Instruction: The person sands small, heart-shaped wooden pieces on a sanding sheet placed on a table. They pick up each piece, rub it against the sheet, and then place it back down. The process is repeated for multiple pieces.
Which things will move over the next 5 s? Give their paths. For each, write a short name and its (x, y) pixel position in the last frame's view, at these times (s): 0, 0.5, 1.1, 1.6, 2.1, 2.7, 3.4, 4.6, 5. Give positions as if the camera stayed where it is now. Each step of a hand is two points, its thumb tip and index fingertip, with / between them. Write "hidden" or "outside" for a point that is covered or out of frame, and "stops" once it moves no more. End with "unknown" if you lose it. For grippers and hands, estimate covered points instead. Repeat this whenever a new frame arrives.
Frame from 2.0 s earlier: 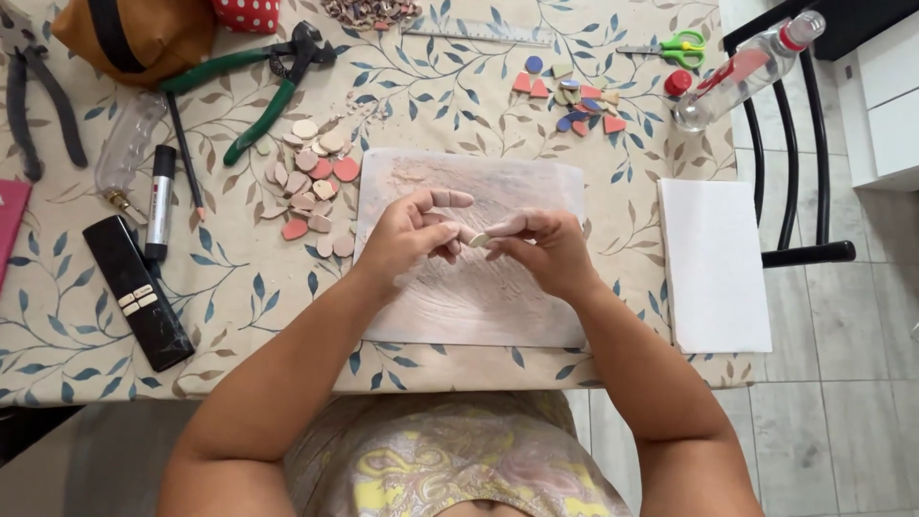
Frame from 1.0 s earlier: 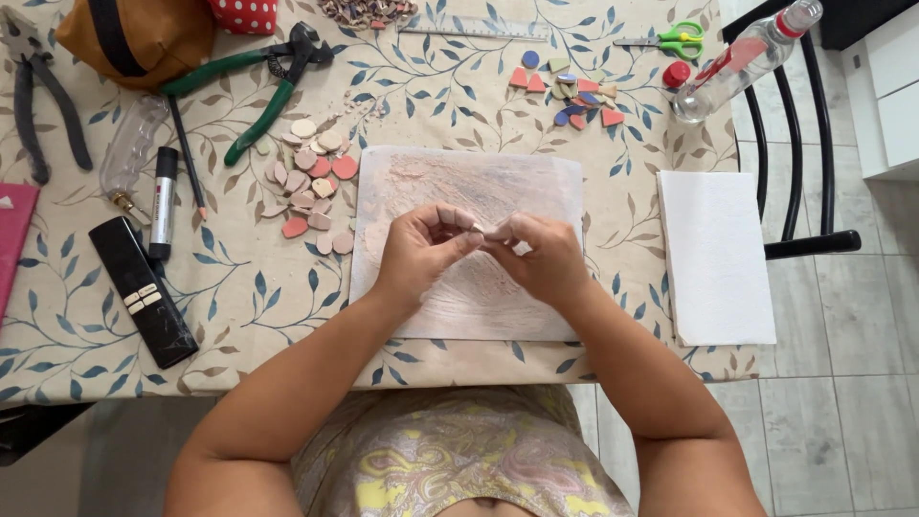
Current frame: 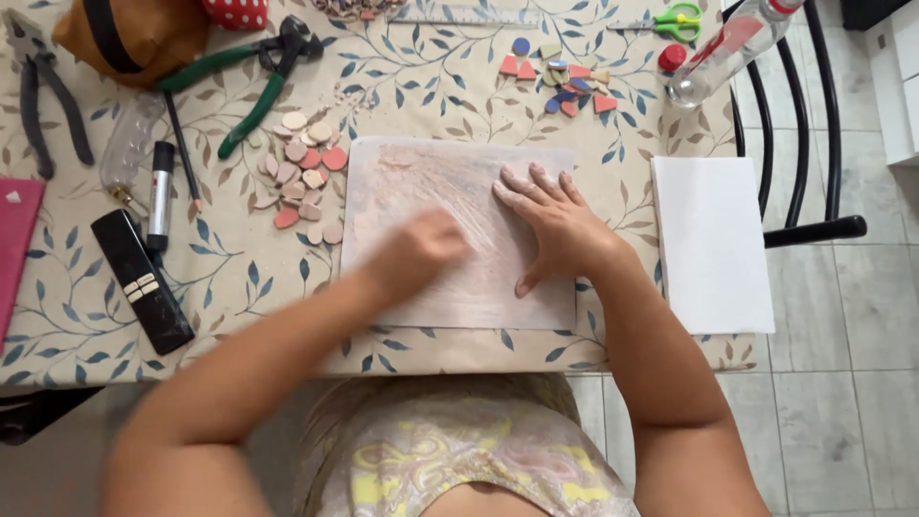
small pale green wooden heart: (449, 232) (392, 203) (476, 226) (476, 227) (465, 218) hidden hidden hidden hidden
left hand: (468, 251)/(456, 259) (390, 209)/(393, 204) (468, 223)/(463, 189) (477, 237)/(475, 214) (473, 227)/(469, 207) (425, 227)/(416, 236) (441, 240)/(427, 255) (409, 280)/(387, 292) (408, 312)/(391, 318)
right hand: (509, 304)/(499, 191) (511, 307)/(499, 194) (480, 235)/(479, 225) (481, 234)/(491, 236) (474, 253)/(486, 204) (511, 315)/(488, 207) stops

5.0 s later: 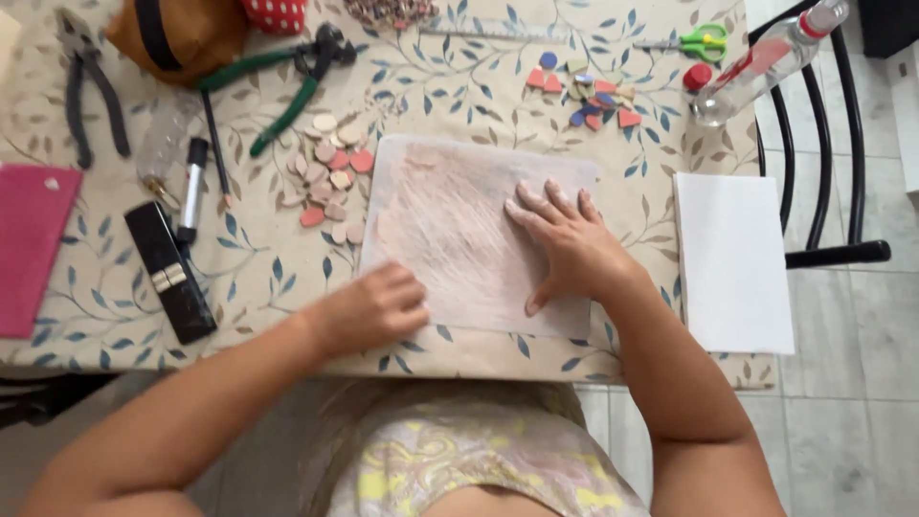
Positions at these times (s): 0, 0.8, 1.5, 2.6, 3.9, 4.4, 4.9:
small pale green wooden heart: hidden (454, 218) (492, 246) (493, 246) (497, 251) (495, 251) (489, 239)
left hand: (425, 312)/(409, 317) (452, 224)/(452, 207) (482, 250)/(478, 214) (497, 255)/(488, 239) (498, 253)/(495, 244) (494, 252)/(493, 247) (488, 240)/(488, 236)
right hand: (523, 322)/(510, 211) (516, 306)/(505, 206) (514, 229)/(505, 232) (505, 252)/(502, 244) (492, 255)/(495, 266) (489, 259)/(497, 262) (487, 275)/(496, 209)

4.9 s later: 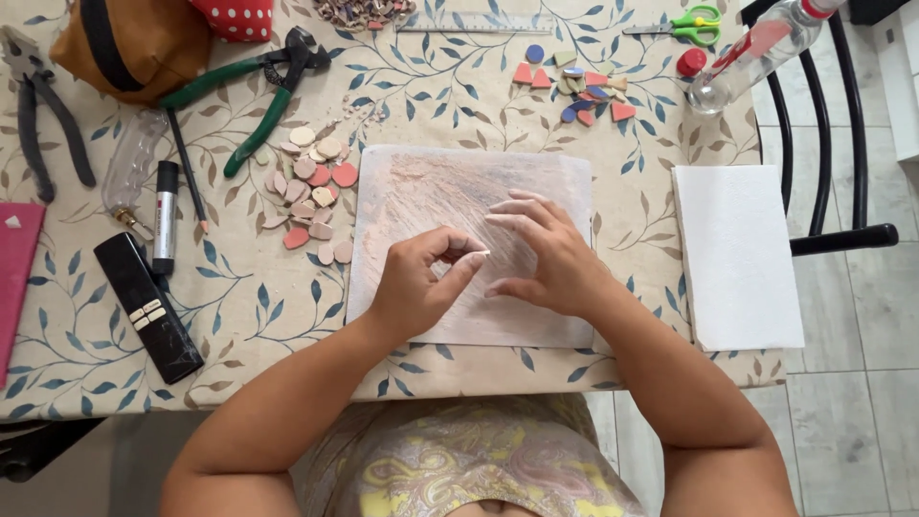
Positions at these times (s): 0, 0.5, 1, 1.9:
left hand: (482, 256)/(481, 251) (493, 273)/(482, 280) (491, 292)/(472, 300) (402, 327)/(394, 337)
right hand: (484, 290)/(487, 220) (490, 322)/(489, 206) stops

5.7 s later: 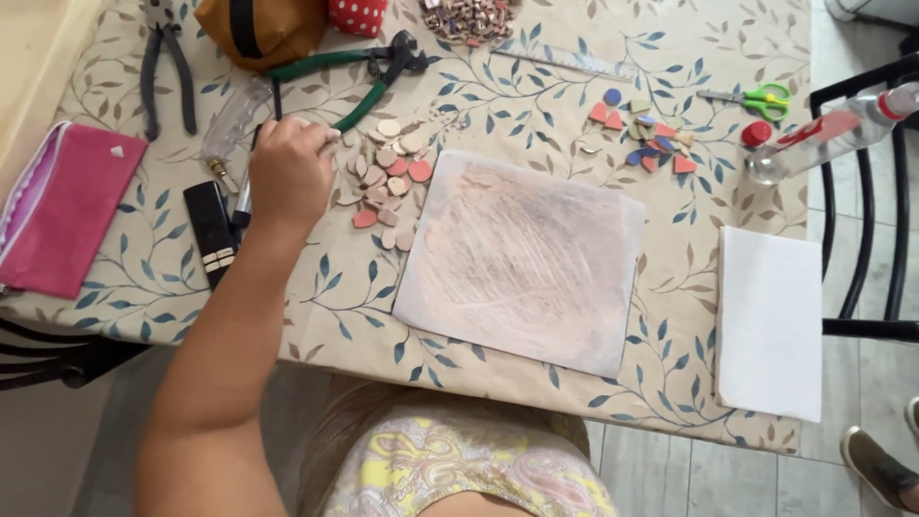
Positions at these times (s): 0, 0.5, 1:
small pinkish-beige wooden heart: (333, 141) (341, 165) (387, 230)
left hand: (331, 148)/(332, 141) (341, 179)/(339, 169) (386, 237)/(389, 229)

